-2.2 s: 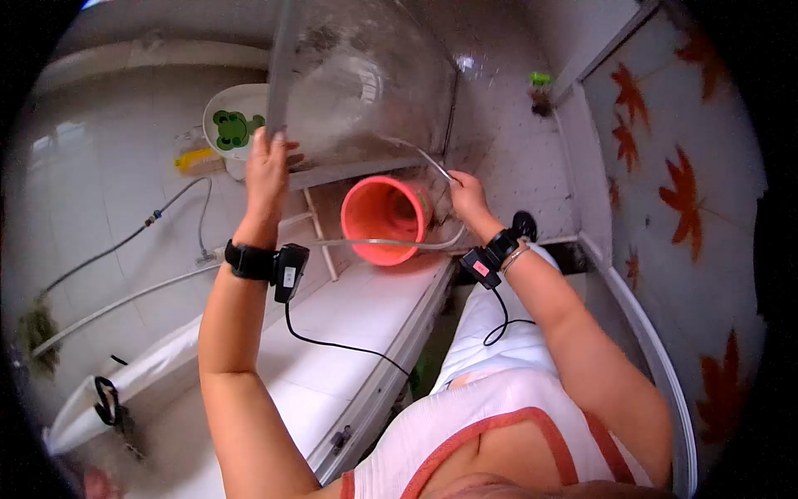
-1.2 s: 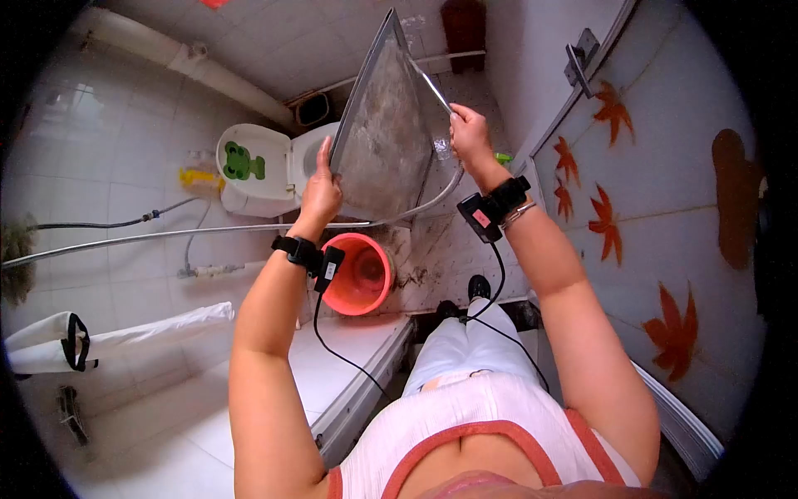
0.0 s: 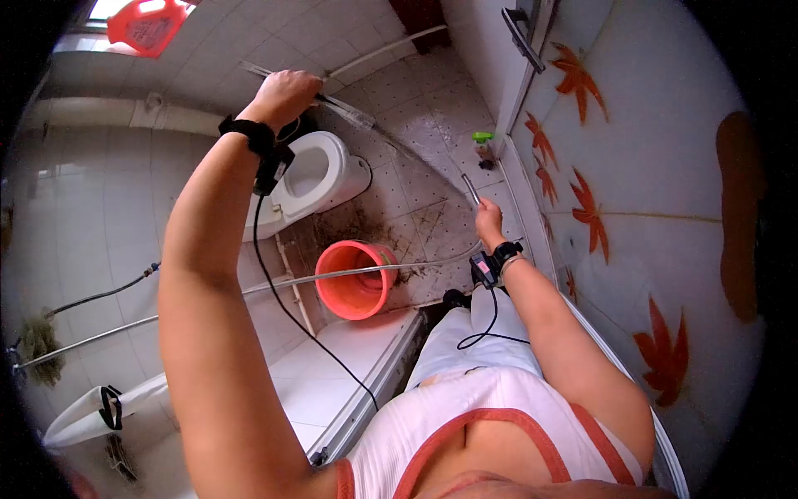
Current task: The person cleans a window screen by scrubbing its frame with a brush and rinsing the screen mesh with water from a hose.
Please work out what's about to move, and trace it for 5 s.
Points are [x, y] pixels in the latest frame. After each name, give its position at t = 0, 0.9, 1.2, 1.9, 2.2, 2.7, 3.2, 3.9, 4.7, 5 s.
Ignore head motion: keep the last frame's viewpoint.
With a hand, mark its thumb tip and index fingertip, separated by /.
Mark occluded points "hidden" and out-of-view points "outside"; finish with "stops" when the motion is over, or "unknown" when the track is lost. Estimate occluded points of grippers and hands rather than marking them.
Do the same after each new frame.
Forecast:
metal-framed window screen: [380, 135] [406, 113] [412, 128] [352, 166] [334, 169] [343, 163] [357, 156] [346, 151] [339, 163] [336, 166]
silver shower hose: [343, 272] [341, 271] [340, 275] [306, 286] [288, 270] [295, 273] [315, 277] [320, 277] [288, 279] [281, 274]
left hand: [313, 99]/[308, 91] [361, 70]/[362, 59] [365, 94]/[367, 85] [303, 144]/[289, 136] [288, 149]/[273, 140] [295, 133]/[279, 125] [304, 116]/[288, 107] [270, 132]/[262, 132] [269, 140]/[267, 137] [269, 138]/[268, 138]
right hand: [477, 204]/[476, 200] [477, 206]/[475, 202] [477, 208]/[475, 207] [433, 193]/[431, 183] [387, 195]/[379, 181] [426, 184]/[425, 177] [456, 195]/[453, 197] [444, 212]/[439, 210] [353, 242]/[348, 238] [322, 257]/[313, 249]

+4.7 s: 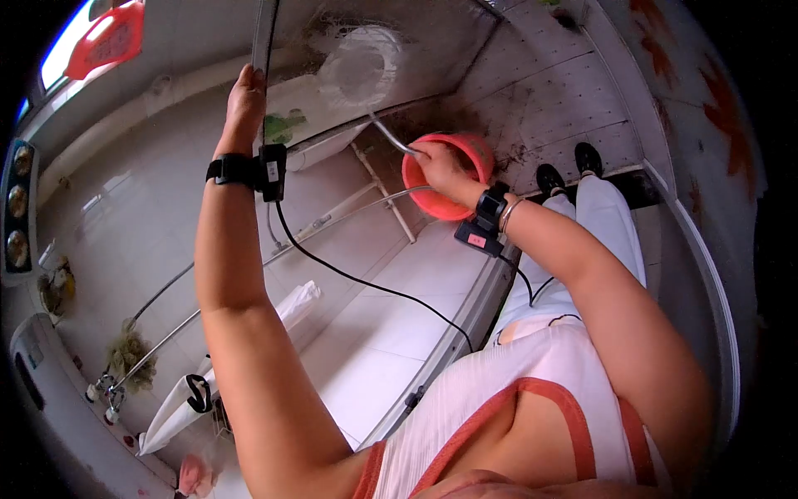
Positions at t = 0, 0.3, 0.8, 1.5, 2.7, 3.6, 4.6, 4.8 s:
metal-framed window screen: [368, 60] [366, 65] [367, 71] [372, 71] [313, 76] [334, 66] [300, 139] [305, 137]
silver shower hose: [343, 217] [324, 221] [332, 225] [346, 215] [300, 282] [344, 279] [250, 275] [242, 273]
left hand: [260, 70]/[261, 67] [260, 68]/[263, 67] [263, 69]/[265, 66] [267, 70]/[267, 67] [240, 99]/[233, 73] [253, 87]/[243, 73] [266, 131]/[218, 123] [259, 134]/[215, 120]
right hand: [416, 155]/[410, 149] [372, 188]/[361, 178] [407, 178]/[398, 169] [438, 153]/[432, 150] [341, 118]/[329, 79] [382, 67]/[372, 49] [232, 127]/[214, 122] [236, 112]/[225, 115]

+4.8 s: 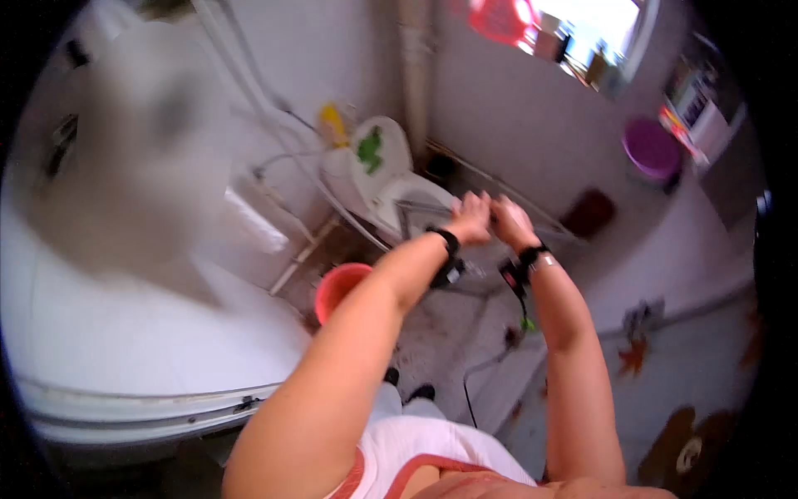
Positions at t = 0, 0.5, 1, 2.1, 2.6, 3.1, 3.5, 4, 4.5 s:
metal-framed window screen: [480, 259] [465, 254] [464, 241] [476, 224] [462, 234] [455, 237] [459, 243] [461, 240] [458, 236]
silver shower hose: [312, 175] [253, 57] [279, 111] [308, 162] [294, 164] [356, 227] [336, 122] [293, 67] [250, 67]
left hand: [484, 235]/[482, 195] outside unknown
right hand: [493, 219]/[489, 207] [498, 219]/[488, 213] [502, 231]/[489, 221] [495, 205]/[481, 189] [479, 166]/[486, 156] [486, 210]/[491, 208] [486, 216]/[494, 214] stops

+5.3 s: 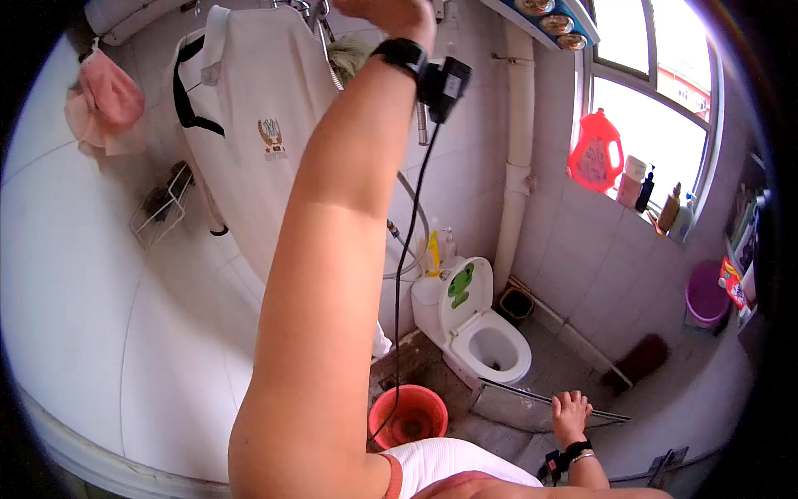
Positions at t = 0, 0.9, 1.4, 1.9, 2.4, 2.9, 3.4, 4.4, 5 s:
metal-framed window screen: [526, 409] [523, 407] [530, 410] [533, 408] [547, 412] [564, 385] [584, 361] [577, 380] [540, 436]
silver shower hose: [423, 225] [371, 211] [375, 79] [368, 228] stops
left hand: outside [356, 14]/[354, 13] [417, 117]/[389, 108] [431, 169]/[415, 136] [543, 410]/[552, 392] [573, 333]/[572, 328] [607, 247]/[599, 243] [601, 288]/[596, 272] [524, 426]/[529, 426]
right hand: [555, 403]/[561, 402] [554, 407]/[558, 406] [554, 402]/[560, 401] [555, 398]/[562, 396] [574, 391]/[579, 379] outside outside/[553, 497] outside/[548, 498] [550, 490]/[563, 478]

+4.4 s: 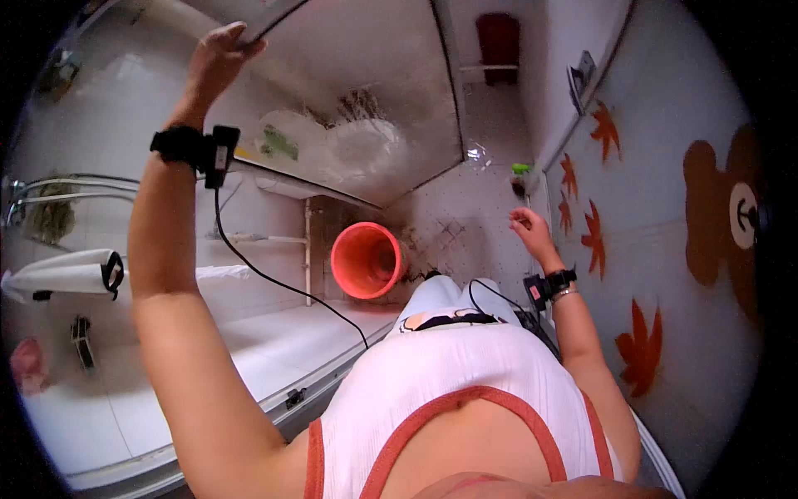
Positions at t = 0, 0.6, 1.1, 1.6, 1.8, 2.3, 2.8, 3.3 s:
metal-framed window screen: [355, 106] [411, 175] [395, 175] [422, 141] [416, 117] [406, 46] [434, 19] [403, 16]
left hand: [261, 41]/[248, 39] [385, 182]/[388, 178] [372, 172]/[375, 162] [319, 187]/[313, 172] [320, 192]/[314, 180] [296, 190]/[291, 183] [314, 156]/[310, 150] [327, 144]/[323, 141]
right hand: [513, 223]/[512, 214] [484, 209]/[478, 188] [437, 172]/[440, 172] [495, 145]/[501, 144] [475, 108]/[481, 104] [444, 17]/[451, 12] outside outside

